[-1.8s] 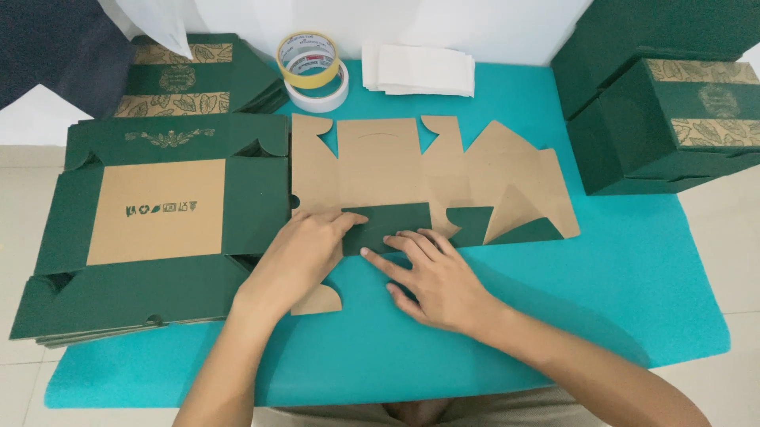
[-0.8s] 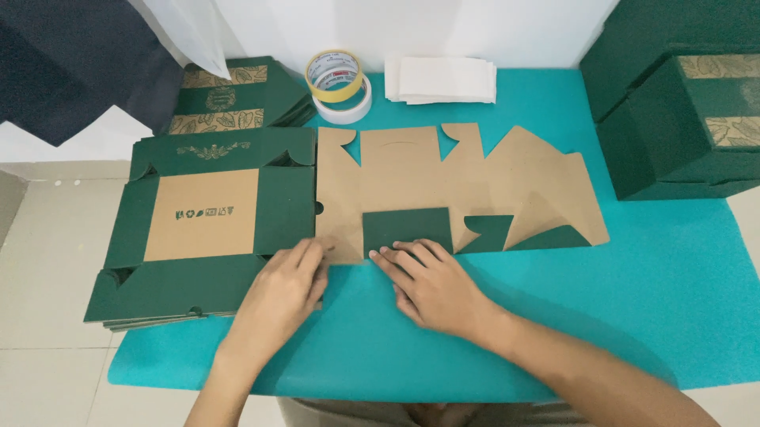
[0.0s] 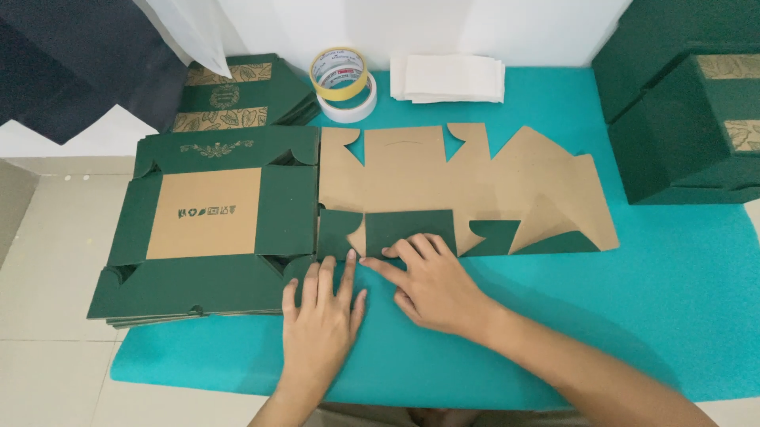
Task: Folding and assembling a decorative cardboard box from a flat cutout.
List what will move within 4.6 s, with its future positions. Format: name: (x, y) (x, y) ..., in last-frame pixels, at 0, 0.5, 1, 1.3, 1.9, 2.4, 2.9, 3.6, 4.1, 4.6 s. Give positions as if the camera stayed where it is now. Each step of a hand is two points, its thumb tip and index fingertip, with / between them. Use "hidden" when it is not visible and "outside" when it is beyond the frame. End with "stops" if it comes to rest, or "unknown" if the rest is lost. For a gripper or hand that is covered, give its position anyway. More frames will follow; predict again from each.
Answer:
green and kraft cardboard box cutout: (460, 193) (460, 192) (457, 193) (456, 197) (471, 216) (469, 226) (465, 252) (475, 265) (464, 274) (444, 220)
left hand: (364, 291)/(350, 254) (354, 290)/(331, 254) (389, 321)/(370, 282) (355, 304)/(345, 270) (381, 290)/(366, 249) (391, 281)/(373, 238) (412, 273)/(391, 227) outside (408, 426)/(426, 404) (305, 249)/(306, 249)
right hand: (393, 288)/(366, 260) (391, 287)/(366, 259) (405, 290)/(368, 259) (579, 258)/(570, 213) (571, 307)/(581, 311) (557, 248)/(551, 199) (558, 325)/(559, 286) (493, 226)/(479, 188) (520, 254)/(506, 213) (514, 279)/(511, 241)

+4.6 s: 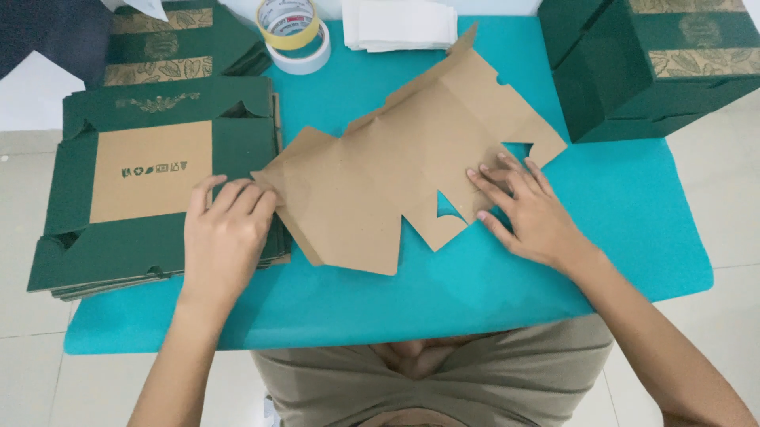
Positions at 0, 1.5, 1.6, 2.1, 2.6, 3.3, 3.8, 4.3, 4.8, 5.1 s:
green and kraft cardboard box cutout: (406, 164) (408, 132) (411, 129) (406, 131) (399, 133) (399, 131) (402, 133) (402, 132) (420, 169) (429, 198)
left hand: (269, 200)/(270, 200) (505, 206)/(504, 165) (504, 201)/(501, 164) (510, 200)/(511, 165) (507, 201)/(513, 161) (487, 214)/(490, 171) (474, 212)/(472, 166) (486, 211)/(468, 164) (452, 218)/(465, 206) (483, 225)/(487, 195)
right hand: (474, 216)/(470, 183) (531, 212)/(522, 151) (532, 211)/(524, 153) (547, 153)/(543, 128) (520, 157)/(552, 117) (531, 157)/(525, 149) (528, 167)/(523, 155) (511, 171)/(499, 159) (525, 211)/(524, 212) (535, 231)/(544, 221)

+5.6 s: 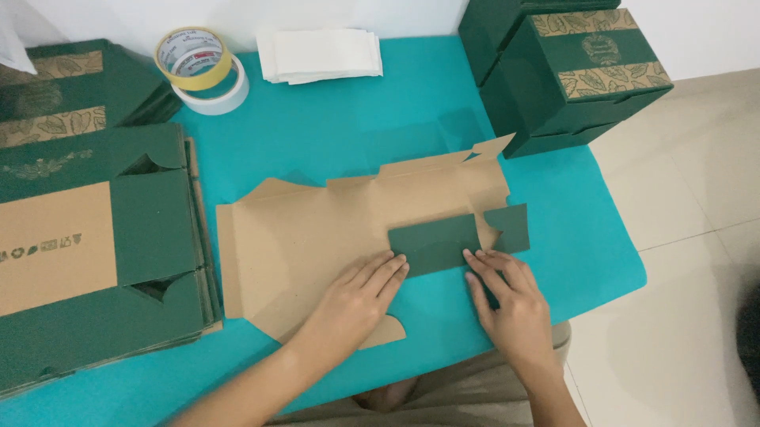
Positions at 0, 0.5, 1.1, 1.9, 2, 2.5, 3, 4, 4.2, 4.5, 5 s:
left hand: (380, 296)/(406, 266) (394, 303)/(399, 261) (344, 356)/(335, 332) (374, 339)/(353, 287) (374, 336)/(353, 286) (367, 329)/(353, 285) (335, 346)/(318, 297) (303, 287)/(282, 263) (317, 319)/(317, 282) (354, 341)/(302, 293) (325, 323)/(269, 292)
right hand: (469, 279)/(467, 254) (423, 304)/(424, 267) (428, 304)/(401, 278) (422, 308)/(399, 280) (419, 311)/(393, 284) (393, 318)/(371, 283) (369, 327)/(354, 286) (365, 325)/(336, 296) stops

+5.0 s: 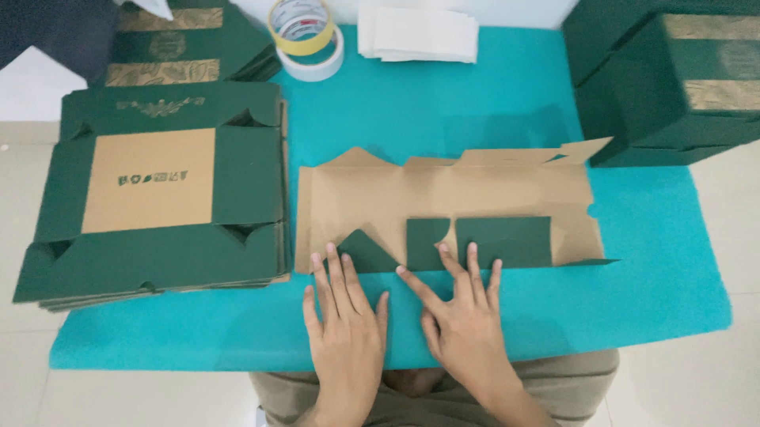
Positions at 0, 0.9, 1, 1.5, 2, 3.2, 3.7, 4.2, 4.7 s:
green and kraft cardboard box cutout: (446, 213) (447, 217) (450, 216) (450, 215) (448, 213) (447, 214) (449, 216) (427, 224) (420, 226)
left hand: (385, 296)/(341, 255) (498, 269)/(493, 257) (502, 267)/(499, 258) (505, 267)/(491, 260) (509, 267)/(499, 265) (425, 288)/(411, 249) (427, 279)/(435, 273) (459, 294)/(460, 284) (460, 295)/(462, 285)
right hand: (428, 305)/(401, 269) (594, 266)/(595, 252) (593, 264)/(598, 252) (594, 265)/(595, 257) (574, 261)/(564, 256) (577, 270)/(576, 248) (564, 271)/(559, 268) (543, 292)/(535, 288) (534, 299)/(525, 294)

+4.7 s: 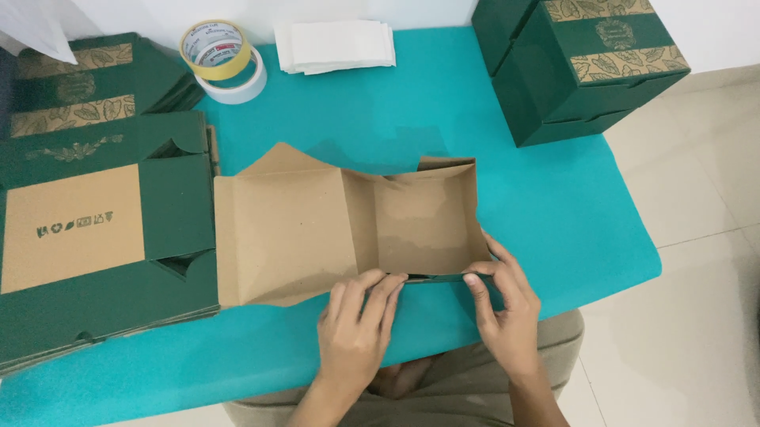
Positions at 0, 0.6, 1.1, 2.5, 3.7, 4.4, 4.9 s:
green and kraft cardboard box cutout: (354, 225) (361, 225) (370, 218) (425, 188) (407, 199) (410, 201) (414, 198)
left hand: (398, 285)/(398, 274) (411, 289)/(430, 265) (417, 304)/(424, 267) (316, 180)/(358, 149) (332, 271)/(316, 262) (332, 268)/(316, 261) (337, 276)/(326, 263)
right hand: (472, 277)/(465, 274) (471, 279)/(464, 276) (468, 281)/(460, 271) (364, 339)/(360, 304) (431, 262)/(433, 256) (446, 271)/(446, 270) (432, 269)/(434, 261)

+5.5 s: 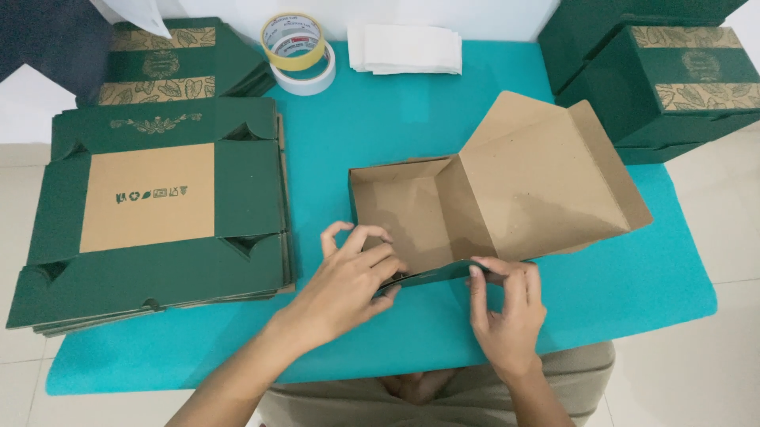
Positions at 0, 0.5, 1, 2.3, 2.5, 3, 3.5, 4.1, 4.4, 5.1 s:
green and kraft cardboard box cutout: (484, 199) (483, 195) (482, 197) (475, 201) (475, 201) (476, 199) (477, 199) (479, 198) (461, 198) (429, 207)
left hand: (398, 289)/(399, 274) (394, 295)/(400, 279) (397, 291)/(396, 277) (371, 307)/(356, 304) (371, 305)/(353, 305) (386, 302)/(371, 299) (373, 301)/(390, 286) (395, 297)/(408, 282) (349, 296)/(325, 247) (376, 307)/(356, 257)
right hand: (477, 269)/(477, 263) (486, 270)/(462, 264) (493, 276)/(450, 270) (454, 281)/(439, 280) (449, 284)/(439, 283) (435, 285)/(437, 281) (438, 287)/(431, 280) (435, 286)/(432, 277) (455, 289)/(436, 287) (496, 274)/(490, 229)

